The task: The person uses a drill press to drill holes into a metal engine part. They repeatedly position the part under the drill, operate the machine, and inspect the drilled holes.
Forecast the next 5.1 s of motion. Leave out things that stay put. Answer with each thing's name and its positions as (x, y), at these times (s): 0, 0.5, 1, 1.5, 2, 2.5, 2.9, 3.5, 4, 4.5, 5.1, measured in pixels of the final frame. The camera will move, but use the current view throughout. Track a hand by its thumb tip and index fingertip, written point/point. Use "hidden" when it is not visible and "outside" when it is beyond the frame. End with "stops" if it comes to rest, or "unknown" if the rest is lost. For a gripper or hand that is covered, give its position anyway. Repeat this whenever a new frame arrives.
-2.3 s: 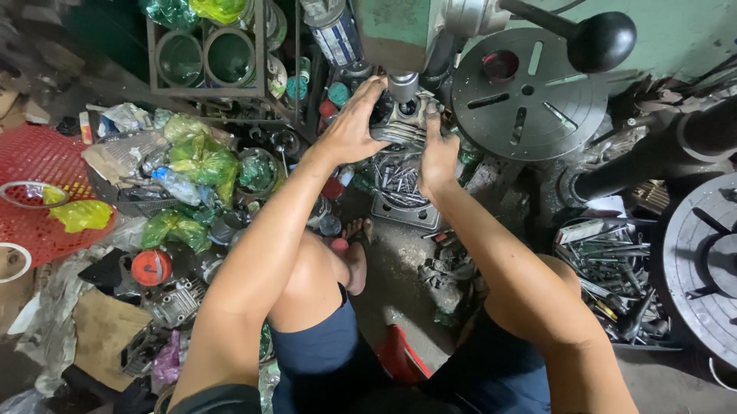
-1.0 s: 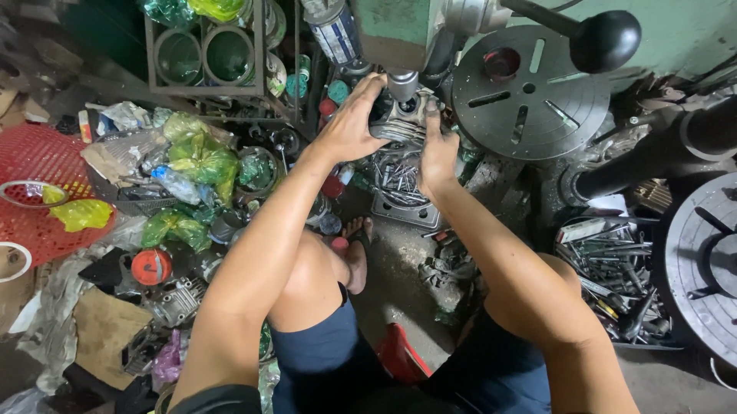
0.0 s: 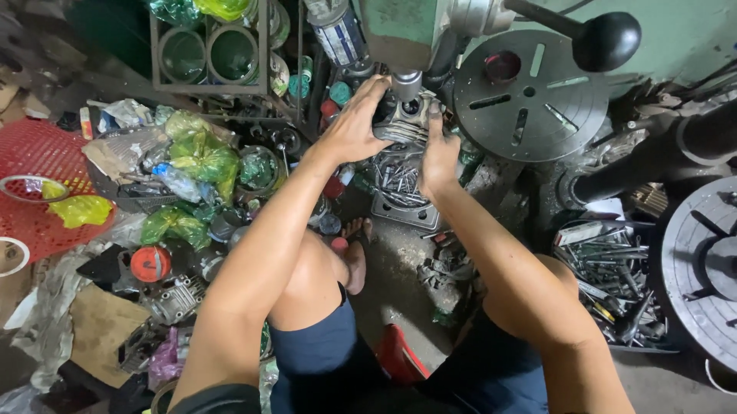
finned metal cylinder head: (405, 118) (405, 116) (404, 116) (405, 117) (400, 161) (424, 219) (432, 226) (427, 229) (412, 223) (416, 223) (415, 215)
left hand: (395, 140)/(390, 78) (396, 137)/(392, 79) (394, 139)/(388, 76) (395, 138)/(390, 78) (386, 181)/(394, 129) (407, 236)/(414, 196) (421, 244)/(421, 211) (434, 251)/(406, 217) (424, 243)/(394, 231) (425, 243)/(401, 222) (410, 243)/(391, 167)
right hand: (436, 104)/(438, 126) (435, 101)/(414, 120) (436, 100)/(426, 118) (438, 102)/(428, 118) (417, 151)/(432, 167) (461, 186)/(435, 213) (470, 200)/(443, 223) (457, 181)/(435, 213) (449, 183)/(433, 206) (456, 179)/(431, 215) (446, 177)/(419, 200)

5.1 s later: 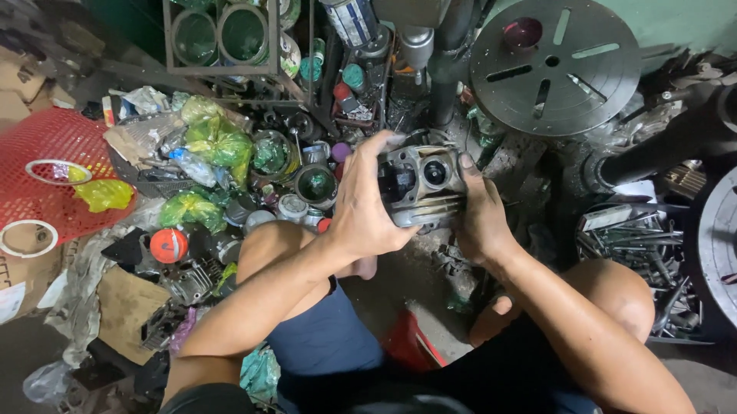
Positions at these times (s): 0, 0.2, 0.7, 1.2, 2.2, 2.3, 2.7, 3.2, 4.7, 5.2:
finned metal cylinder head: (421, 184) (420, 184) (420, 184) (418, 152) (415, 100) (414, 99) (416, 95) stops
left hand: (417, 215)/(396, 131) (418, 215)/(398, 141) (414, 212)/(403, 157) (404, 173)/(399, 120) (403, 122)/(397, 77) (404, 121)/(397, 74) (405, 116)/(401, 58) (404, 111)/(394, 66) (399, 119)/(396, 67) (408, 114)/(398, 50)
right hand: (455, 140)/(427, 170) (456, 145)/(434, 165) (455, 154)/(434, 169) (444, 124)/(440, 143) (444, 83)/(458, 106) (443, 82)/(461, 108) (447, 70)/(453, 98) (442, 69)/(449, 98) (440, 75)/(464, 109) (448, 69)/(451, 100)

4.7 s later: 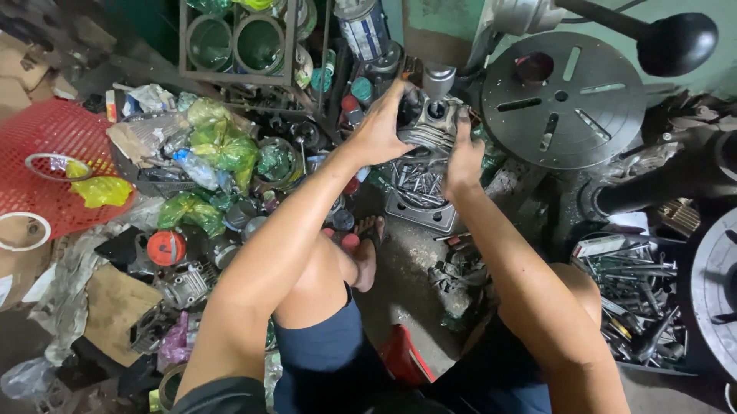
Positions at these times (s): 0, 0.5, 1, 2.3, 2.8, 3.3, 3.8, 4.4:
finned metal cylinder head: (430, 122) (431, 118) (431, 117) (436, 212) (436, 217) (436, 221) (441, 225) (454, 217)
left hand: (414, 145)/(416, 96) (422, 140)/(418, 78) (420, 141)/(405, 70) (442, 250)/(418, 176) (467, 255)/(411, 173) (451, 259)/(421, 193) (451, 276)/(424, 210) (424, 257)/(414, 230)
right hand: (458, 107)/(475, 137) (467, 103)/(464, 128) (465, 102)/(460, 123) (458, 168)/(440, 185) (456, 183)/(431, 186) (460, 185)/(431, 199) (477, 191)/(452, 215) (489, 242)/(479, 212)

